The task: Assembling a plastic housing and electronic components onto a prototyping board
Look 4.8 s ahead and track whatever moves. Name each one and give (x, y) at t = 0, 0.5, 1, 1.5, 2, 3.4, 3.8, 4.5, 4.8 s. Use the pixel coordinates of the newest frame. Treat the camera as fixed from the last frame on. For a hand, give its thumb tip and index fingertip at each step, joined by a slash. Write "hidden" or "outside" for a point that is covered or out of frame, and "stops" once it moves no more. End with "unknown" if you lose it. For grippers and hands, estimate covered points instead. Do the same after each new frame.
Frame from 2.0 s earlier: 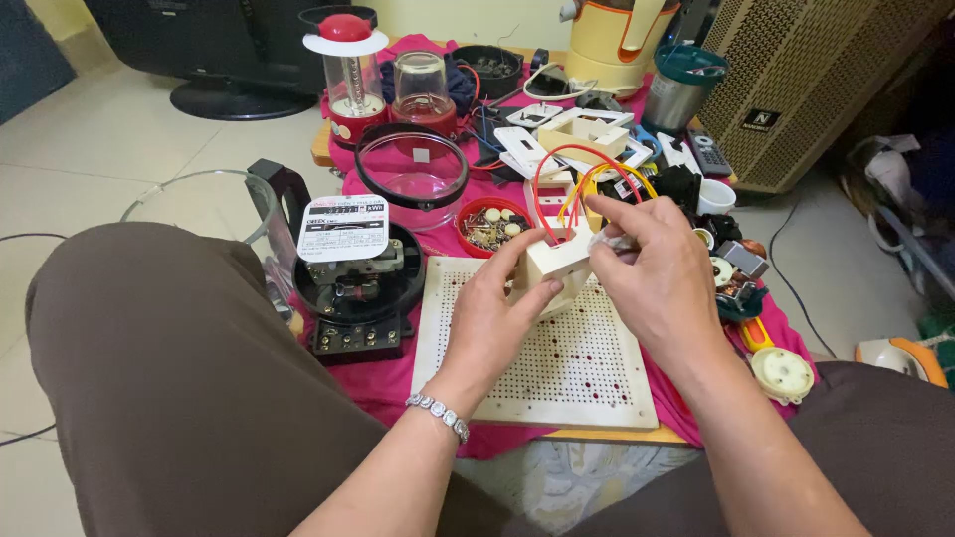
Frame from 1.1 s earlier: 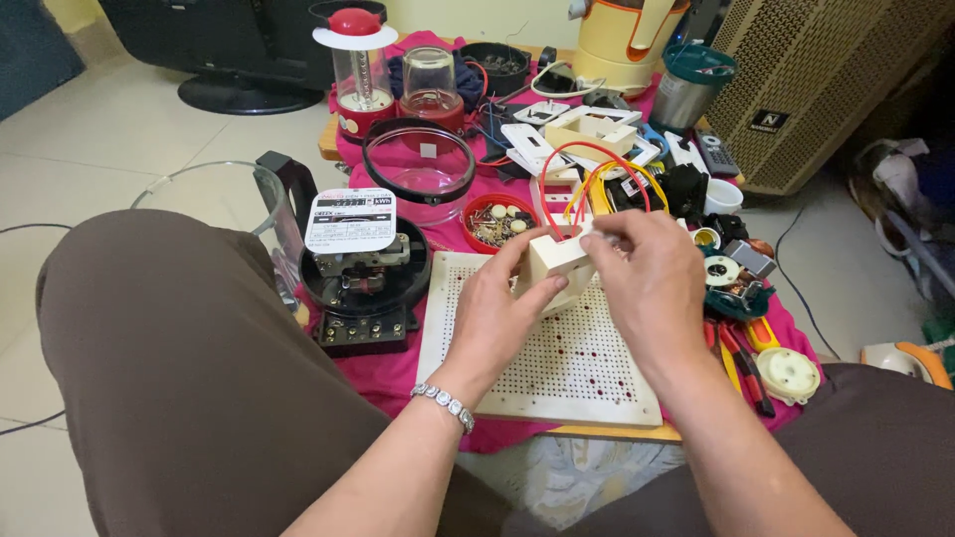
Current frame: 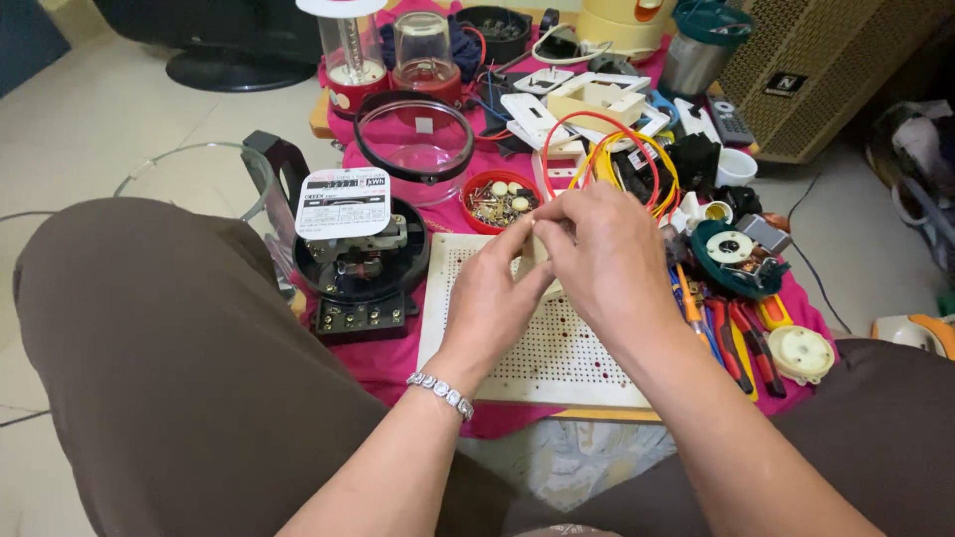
cream plastic switch box: (539, 260) (556, 256) (574, 253) (556, 252) (547, 261) (547, 251) (545, 255) (549, 257) (570, 260)
small white cleaning wipe: hidden hidden (602, 216) (588, 215) hidden (568, 225) hidden hidden hidden
left hand: (561, 268)/(541, 214) (567, 266)/(547, 213) (568, 265)/(564, 198) (583, 262)/(549, 210) (572, 264)/(560, 228) (579, 258)/(553, 202) (581, 264)/(551, 218) (570, 270)/(548, 229) (571, 269)/(549, 226)
right hand: (538, 229)/(539, 222) (541, 225)/(539, 220) (615, 220)/(608, 214) (598, 228)/(596, 209) (570, 226)/(570, 211) (576, 231)/(569, 210) (561, 235)/(547, 214) (565, 241)/(553, 227) (617, 242)/(611, 232)

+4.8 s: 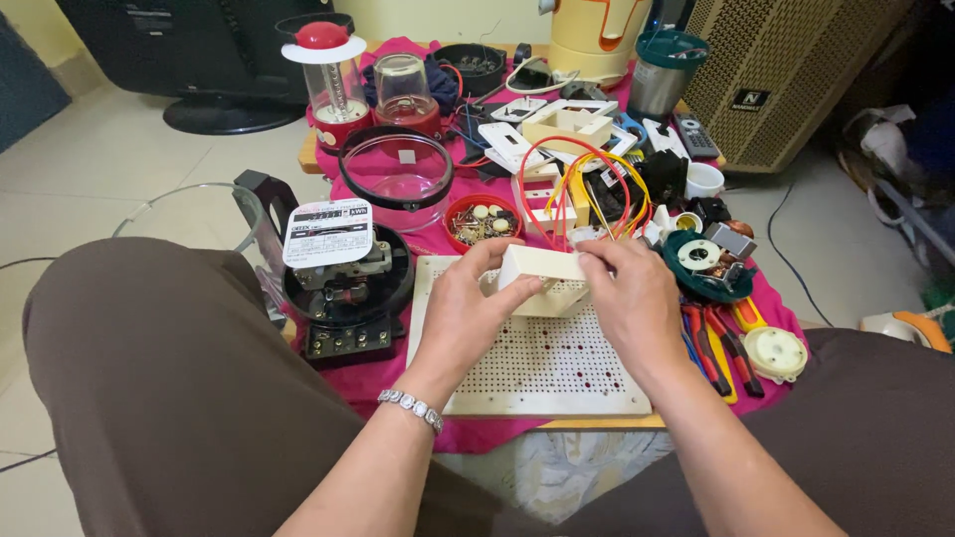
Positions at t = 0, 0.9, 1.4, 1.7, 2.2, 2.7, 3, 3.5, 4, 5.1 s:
cream plastic switch box: (542, 279) (538, 281) (514, 277) (530, 280) (536, 280) (535, 280) (538, 278) (525, 278) (531, 278) (509, 274)
right hand: (585, 260)/(579, 250) (575, 259)/(567, 251) (527, 266)/(517, 254) (558, 251)/(549, 247) (575, 262)/(567, 255) (569, 255)/(564, 248) (581, 265)/(577, 258) (544, 261)/(538, 254) (559, 266)/(551, 262) (515, 260)/(505, 253)

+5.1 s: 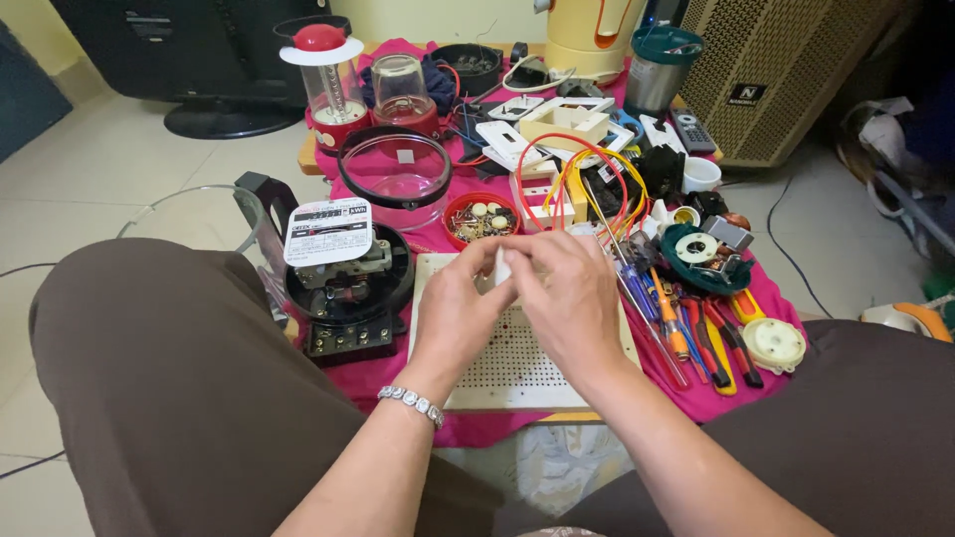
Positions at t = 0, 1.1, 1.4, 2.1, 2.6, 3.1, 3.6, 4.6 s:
cream plastic switch box: (504, 268) (532, 272) (513, 269) (515, 269) (522, 278) (524, 295) (501, 300) (488, 303)
left hand: (519, 285)/(506, 247) (523, 286)/(502, 250) (524, 285)/(504, 250) (522, 278)/(501, 244) (516, 263)/(491, 242) (475, 243)/(482, 266) (464, 244)/(481, 264) (460, 253)/(471, 272)
right hand: (510, 255)/(500, 248) (572, 253)/(565, 247) (533, 262)/(522, 258) (531, 267)/(523, 256) (558, 255)/(546, 242) (543, 272)/(538, 260) (485, 255)/(479, 246) (471, 265)/(471, 256)

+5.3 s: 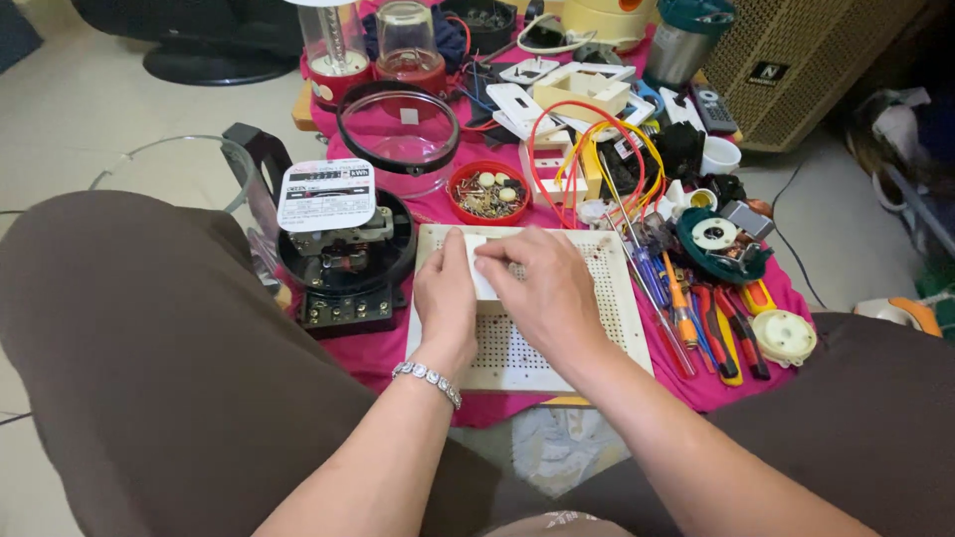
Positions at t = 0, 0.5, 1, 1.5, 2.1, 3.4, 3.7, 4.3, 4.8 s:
cream plastic switch box: (485, 277) (481, 278) (524, 267) (521, 270) (524, 267) (530, 271) (506, 201) (513, 224) (462, 64)
small white cleaning wipe: hidden hidden (554, 232) hidden hidden hidden (637, 270) (602, 276) (539, 145)
left hand: (458, 231)/(469, 249) (459, 227)/(471, 246) (497, 228)/(477, 243) (488, 233)/(475, 249) (492, 233)/(479, 253) (493, 231)/(485, 259) (437, 201)/(472, 213) (458, 189)/(466, 209) (502, 197)/(501, 192)
right hand: (483, 258)/(480, 254) (472, 236)/(468, 234) (558, 237)/(553, 223) (572, 278)/(567, 265) (577, 284)/(574, 274) (585, 286)/(578, 280) (642, 267)/(636, 253) (582, 224)/(570, 253) (526, 76)/(537, 119)

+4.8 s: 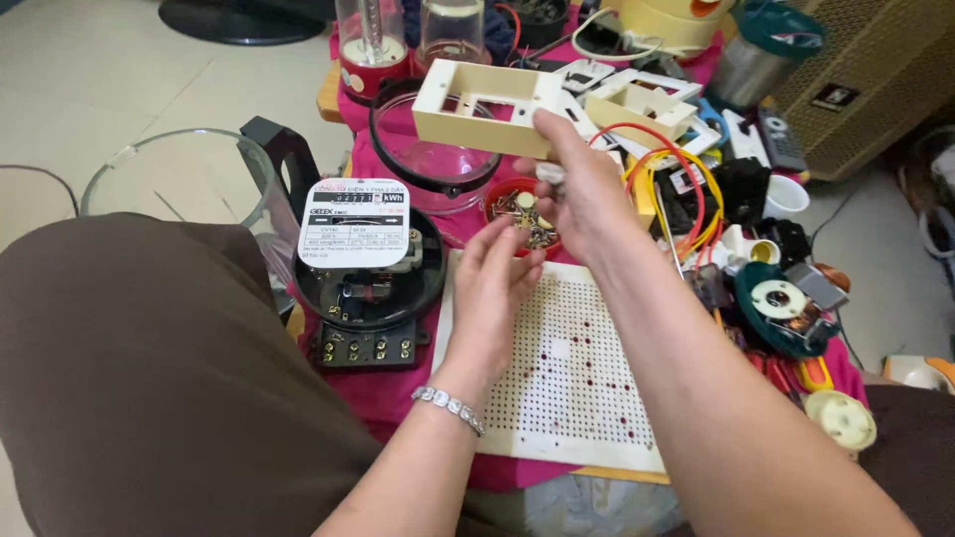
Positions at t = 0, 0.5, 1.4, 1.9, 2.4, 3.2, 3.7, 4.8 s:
cream plastic switch box: (486, 109) (467, 189) stops
cream plastic switch box: (640, 113) (640, 113) (687, 159) (623, 348) (605, 335) (602, 332) (593, 322) (592, 332)
small white cleaning wipe: (549, 175) hidden hidden hidden (616, 317) (596, 289) hidden (595, 289)
left hand: (511, 227)/(509, 219) (538, 238)/(540, 219) (565, 242)/(524, 208) (598, 365)/(553, 274) (588, 359)/(554, 280) (579, 355)/(552, 281) stops
right hand: (539, 108)/(547, 148) (693, 91)/(686, 94) (715, 186)/(717, 180) (660, 308)/(656, 300) (615, 325)/(616, 310) (607, 303)/(606, 295) (611, 331)/(608, 323) (602, 315)/(602, 311)

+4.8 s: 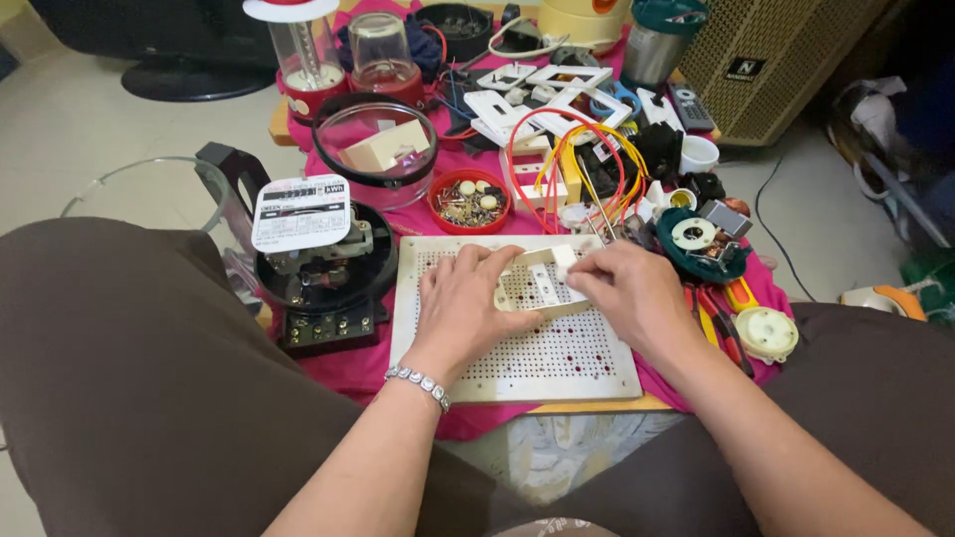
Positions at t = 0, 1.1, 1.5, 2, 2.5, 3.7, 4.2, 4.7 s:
cream plastic switch box: (537, 283) (542, 283) (540, 280) (541, 276) (546, 260) (538, 265) stops
small white cleaning wipe: (564, 258) (558, 245) (577, 276) (572, 301) (608, 238) hidden hidden hidden
left hand: (543, 319)/(515, 250) (543, 320)/(513, 248) (546, 320)/(514, 250) (547, 311)/(508, 245) (542, 287)/(502, 257) (522, 302)/(507, 279) stops
right hand: (572, 282)/(573, 279) (561, 246)/(564, 239) (580, 283)/(585, 278) (582, 313)/(581, 308) (609, 249)/(614, 232) (508, 271)/(506, 266) (553, 252)/(553, 252) (571, 237)/(575, 237)

